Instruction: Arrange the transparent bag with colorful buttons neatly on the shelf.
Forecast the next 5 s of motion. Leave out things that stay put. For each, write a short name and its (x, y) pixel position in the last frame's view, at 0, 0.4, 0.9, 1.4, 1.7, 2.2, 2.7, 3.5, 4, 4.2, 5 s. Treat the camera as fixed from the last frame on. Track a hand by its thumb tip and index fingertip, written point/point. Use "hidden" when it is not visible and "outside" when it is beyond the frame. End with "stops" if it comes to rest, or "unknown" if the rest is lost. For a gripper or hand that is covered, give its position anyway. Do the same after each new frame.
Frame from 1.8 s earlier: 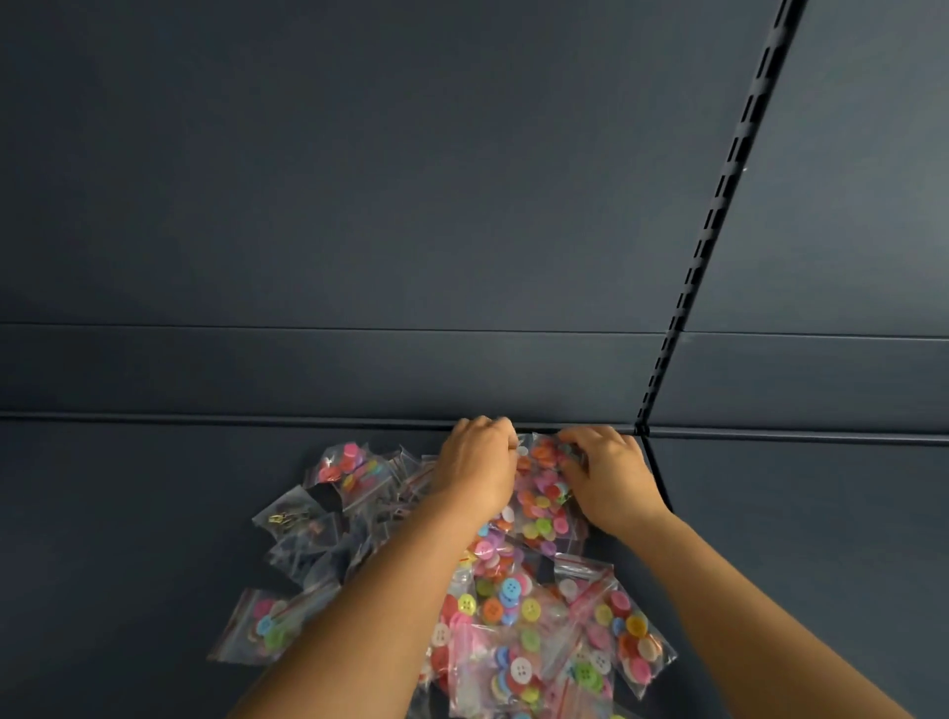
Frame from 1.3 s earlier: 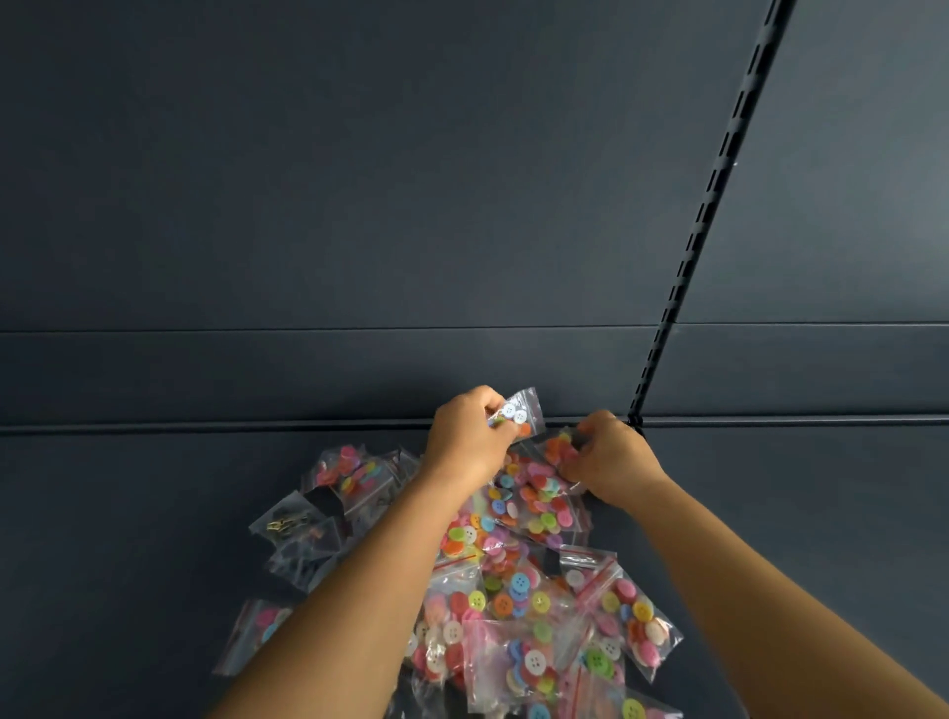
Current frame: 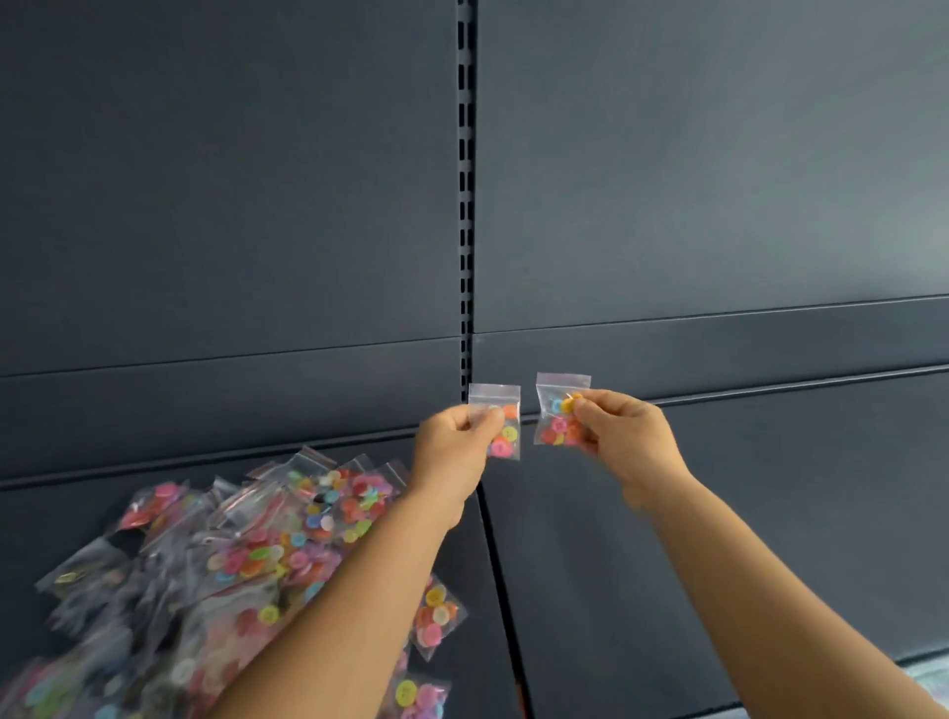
clear bag of colorful buttons: (498, 422) (531, 455) (520, 444) (518, 433) (520, 438) stops
clear bag of colorful buttons: (560, 411) (569, 443) (562, 441) (557, 429) (557, 435) stops
clear bag of mostly pink buttons: hidden hidden hidden hidden hidden hidden (383, 590) (438, 544) (538, 503) (589, 489) (617, 439)
clear bag of pink and orange buttons: hidden hidden hidden hidden hidden hidden (428, 598) (473, 576) (578, 512) (626, 487) (653, 449)
left hand: (496, 407)/(501, 419) (517, 432)/(521, 441) (551, 483)/(533, 435) (553, 467)/(539, 426) (546, 466)/(529, 423) (445, 514)/(425, 467) (384, 609)/(371, 565) (411, 549)/(412, 544) (541, 481)/(548, 486) (594, 457)/(599, 459) (624, 467)/(634, 420)
right hand: (574, 405)/(562, 405) (589, 427)/(584, 416) (562, 481)/(555, 431) (557, 460)/(548, 425) (562, 456)/(552, 422) (463, 503)/(444, 464) (404, 596)/(397, 534) (482, 547)/(474, 516) (592, 490)/(582, 490) (639, 464)/(629, 462) (671, 450)/(656, 451)

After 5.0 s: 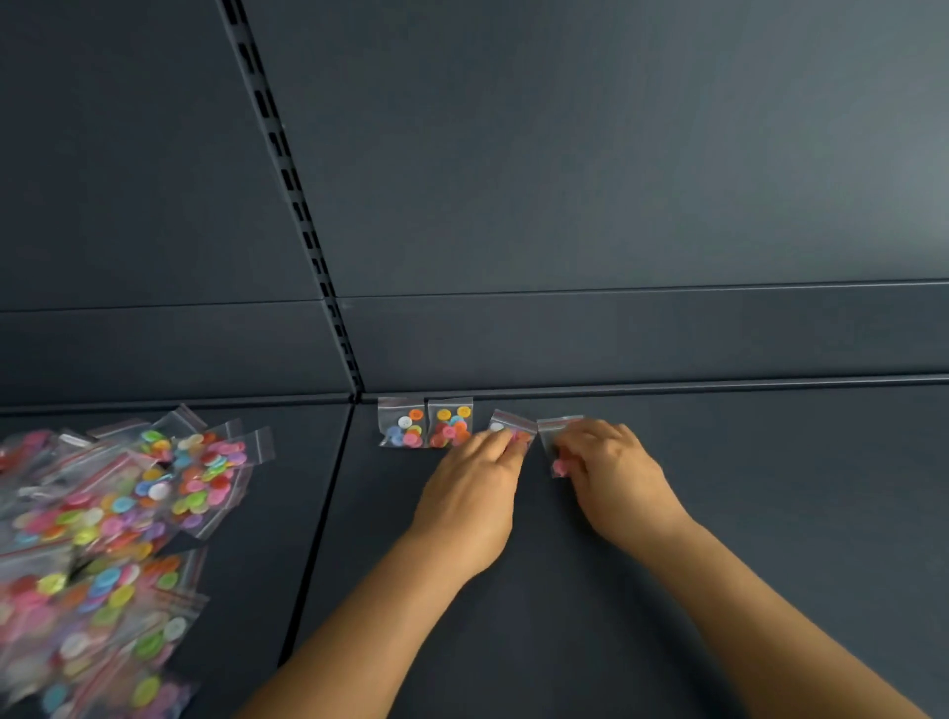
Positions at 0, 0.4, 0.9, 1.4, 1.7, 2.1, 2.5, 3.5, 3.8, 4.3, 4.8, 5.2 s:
clear bag of mostly pink buttons: (512, 430) (496, 417) stops
clear bag of pink and orange buttons: (560, 445) (543, 426) stops
clear bag of colorful buttons: hidden hidden hidden hidden hidden hidden (192, 516) (236, 495) (200, 474) (293, 486) (395, 497) (398, 495)
clear bag of colorful buttons: hidden hidden hidden hidden hidden hidden (228, 526) (244, 519) (227, 510) (358, 491) (444, 509) (434, 502)
left hand: (498, 465)/(526, 411) (488, 459)/(507, 392) (493, 468)/(509, 397) (432, 469)/(424, 402) (264, 502)/(250, 425) (164, 514)/(180, 442) (170, 498)/(201, 499) (203, 514)/(222, 504) (207, 493)/(198, 485) (293, 475)/(301, 487) (391, 484)/(371, 455) (399, 502)/(409, 468)
right hand: (566, 451)/(555, 448) (557, 444)/(534, 423) (532, 462)/(531, 410) (453, 468)/(460, 408) (304, 498)/(315, 432) (221, 494)/(213, 439) (250, 505)/(237, 506) (258, 522)/(271, 529) (264, 491)/(255, 499) (392, 468)/(369, 462) (469, 473)/(477, 434) (433, 497)/(431, 478)

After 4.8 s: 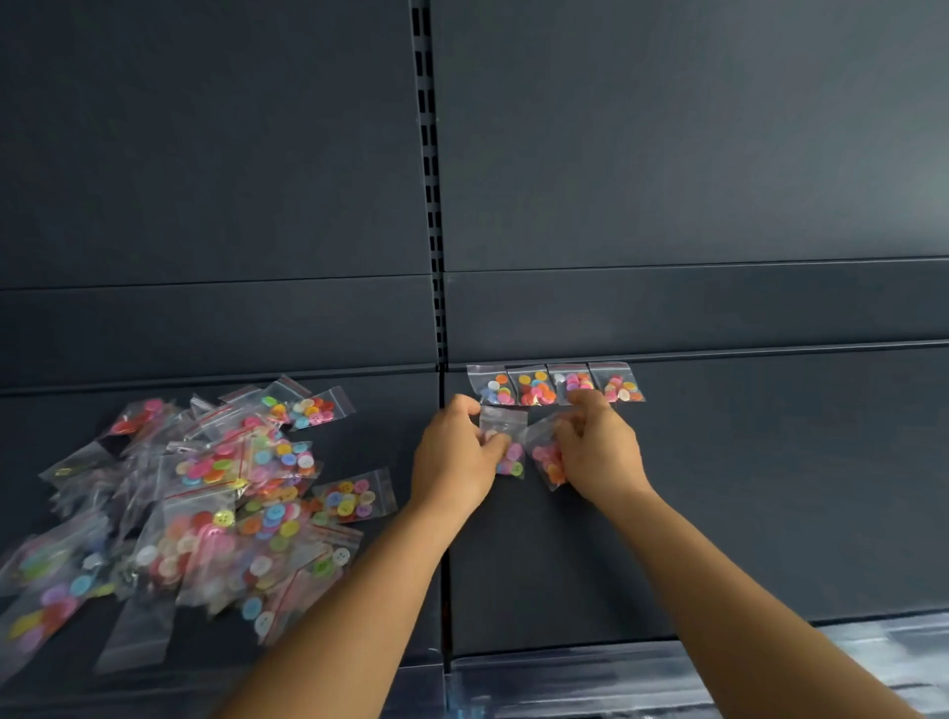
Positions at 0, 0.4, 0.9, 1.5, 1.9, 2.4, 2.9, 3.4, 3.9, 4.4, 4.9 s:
clear bag of colorful buttons: (549, 452) (542, 445) (538, 433) (546, 432) stops
clear bag of colorful buttons: (353, 498) (353, 498) (353, 498) (353, 498) (325, 498) (258, 477) (235, 493) (306, 481) (500, 452) (610, 443) (605, 439)
clear bag of colorful buttons: hidden hidden hidden hidden hidden (347, 537) (341, 529) (397, 460) (565, 444) (642, 445) (629, 439)
left hand: (504, 431)/(480, 409) (515, 445)/(513, 419) (513, 437)/(509, 422) (370, 475)/(367, 420) (345, 486)/(344, 446) (290, 491)/(292, 468) (281, 476)/(284, 476) (339, 463)/(342, 467) (489, 416)/(502, 435) (597, 416)/(584, 401) (604, 442)/(607, 418)
right hand: (571, 420)/(570, 389) (543, 440)/(532, 428) (536, 433)/(528, 414) (406, 475)/(408, 427) (343, 499)/(378, 439) (347, 541)/(361, 502) (359, 493)/(357, 499) (398, 438)/(404, 415) (578, 421)/(566, 427) (658, 420)/(651, 405) (638, 433)/(631, 439)

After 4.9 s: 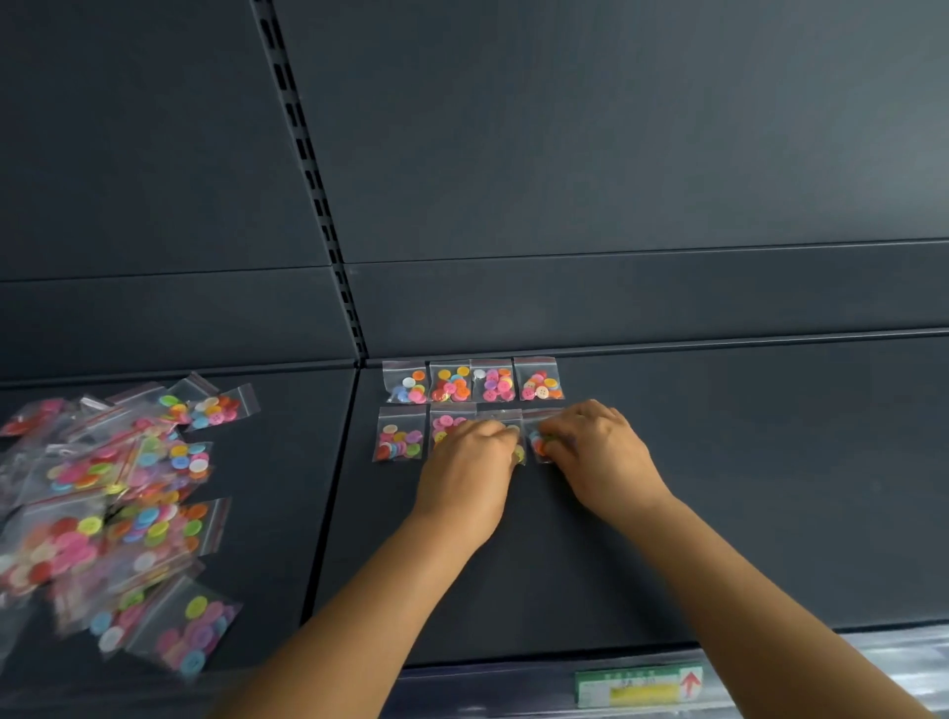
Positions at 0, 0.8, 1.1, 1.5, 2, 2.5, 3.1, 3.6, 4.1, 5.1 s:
clear bag of colorful buttons: hidden hidden hidden hidden (148, 578) (179, 572) (186, 572) (299, 507) (392, 519) (409, 491)
clear bag of mostly pink buttons: (188, 627) (188, 627) (189, 628) (189, 628) (217, 582) (230, 583) (242, 564) (384, 511) (446, 523) (438, 499)
left hand: (508, 443)/(517, 417) (436, 462)/(425, 404) (262, 536)/(254, 464) (133, 614)/(155, 546) (112, 577)/(149, 538) (156, 541)/(219, 501) (181, 564)/(178, 551) (290, 488)/(288, 517) (375, 487)/(376, 440) (411, 504)/(413, 474)
right hand: (543, 434)/(542, 440) (449, 461)/(454, 417) (271, 534)/(291, 460) (181, 615)/(207, 566) (233, 562)/(242, 558) (237, 550)/(237, 557) (253, 536)/(249, 540) (407, 479)/(396, 500) (457, 511)/(449, 477) (442, 491)/(445, 502)

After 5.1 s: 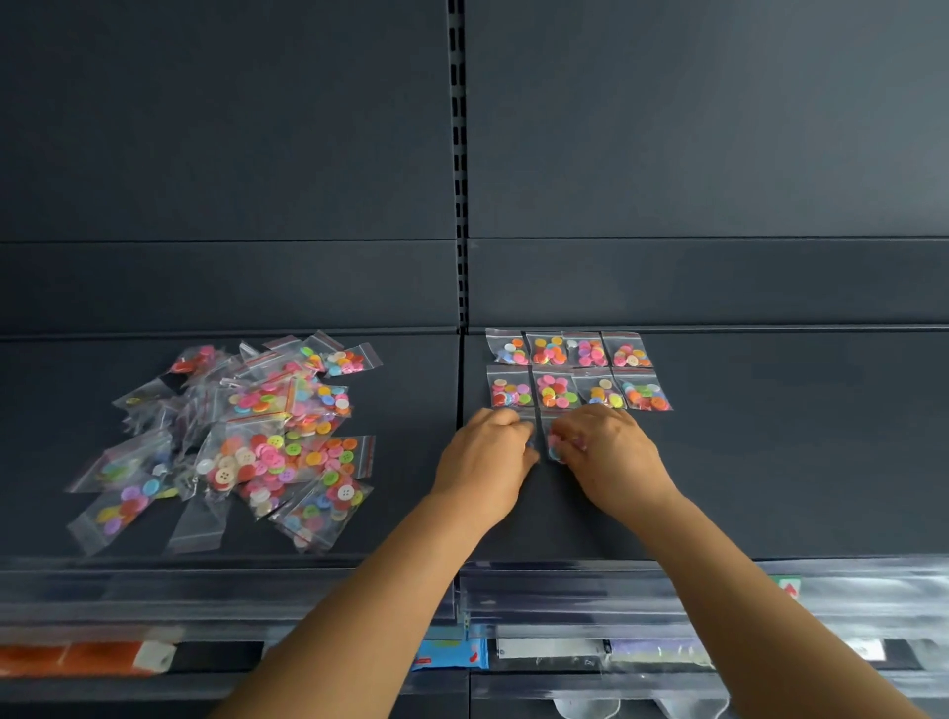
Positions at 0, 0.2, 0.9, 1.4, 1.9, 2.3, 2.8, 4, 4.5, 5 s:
clear bag of colorful buttons: (323, 510) (323, 510) (323, 510) (306, 467) (273, 434) (238, 459) (232, 471) (636, 445) (629, 440) (629, 441)
clear bag of colorful buttons: hidden hidden hidden hidden (326, 475) (319, 471) (309, 471) (680, 447) (672, 444) (668, 439)
left hand: (534, 441)/(528, 420) (535, 445)/(525, 419) (326, 501)/(307, 435) (321, 479)/(300, 455) (249, 431)/(258, 439) (208, 439)/(221, 443) (197, 443)/(216, 443) (615, 406)/(620, 415) (639, 446)/(635, 430) (641, 444)/(633, 411)
right hand: (560, 431)/(559, 443) (553, 439)/(554, 446) (332, 491)/(334, 457) (337, 458)/(343, 473) (352, 448)/(359, 424) (306, 474)/(315, 452) (315, 447)/(313, 460) (698, 412)/(685, 428) (664, 444)/(653, 436) (659, 438)/(649, 430)

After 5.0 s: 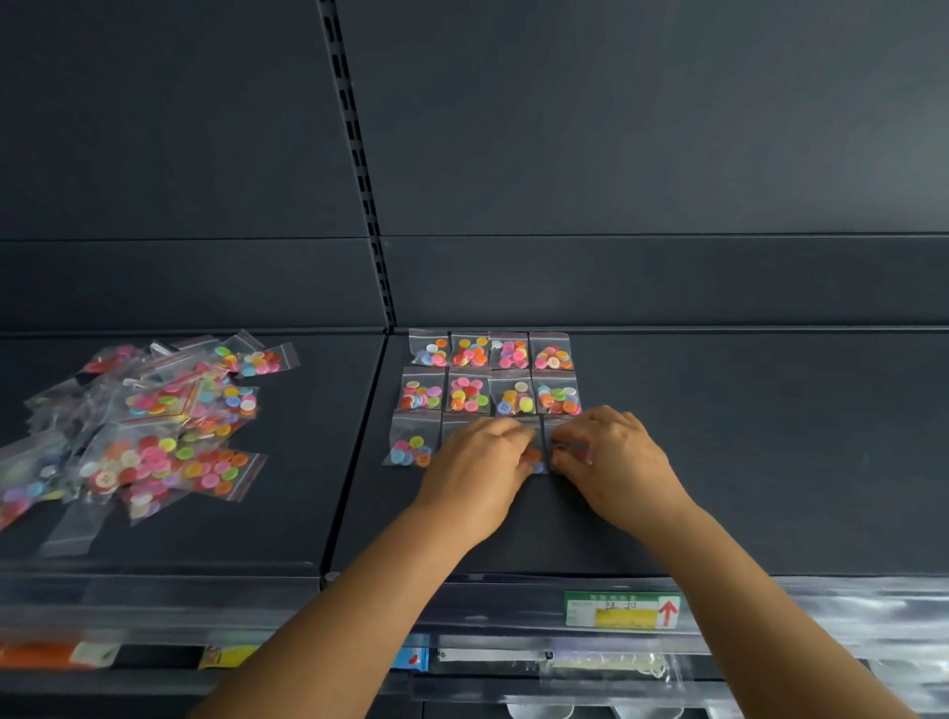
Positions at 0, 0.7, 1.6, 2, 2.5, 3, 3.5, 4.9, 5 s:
clear bag of pink and yellow buttons: hidden hidden (158, 457) (152, 446) (292, 440) (390, 468) (376, 485) hidden hidden
clear bag of colorful buttons: (225, 473) hidden (190, 474) (162, 441) (329, 465) (418, 472) (462, 506) (406, 519) (406, 519)
left hand: (535, 451)/(535, 417) (255, 461)/(255, 401) (159, 457)/(142, 413) (162, 449)/(139, 401) (287, 431)/(300, 448) (385, 458)/(388, 459) (365, 459)/(377, 476) (275, 468)/(274, 393) (235, 460)/(228, 386)
right hand: (557, 445)/(553, 436) (260, 457)/(274, 403) (219, 466)/(236, 456) (181, 447)/(209, 436) (363, 420)/(351, 430) (448, 422)/(442, 444) (480, 462)/(476, 476) (271, 488)/(295, 396) (232, 486)/(253, 392)

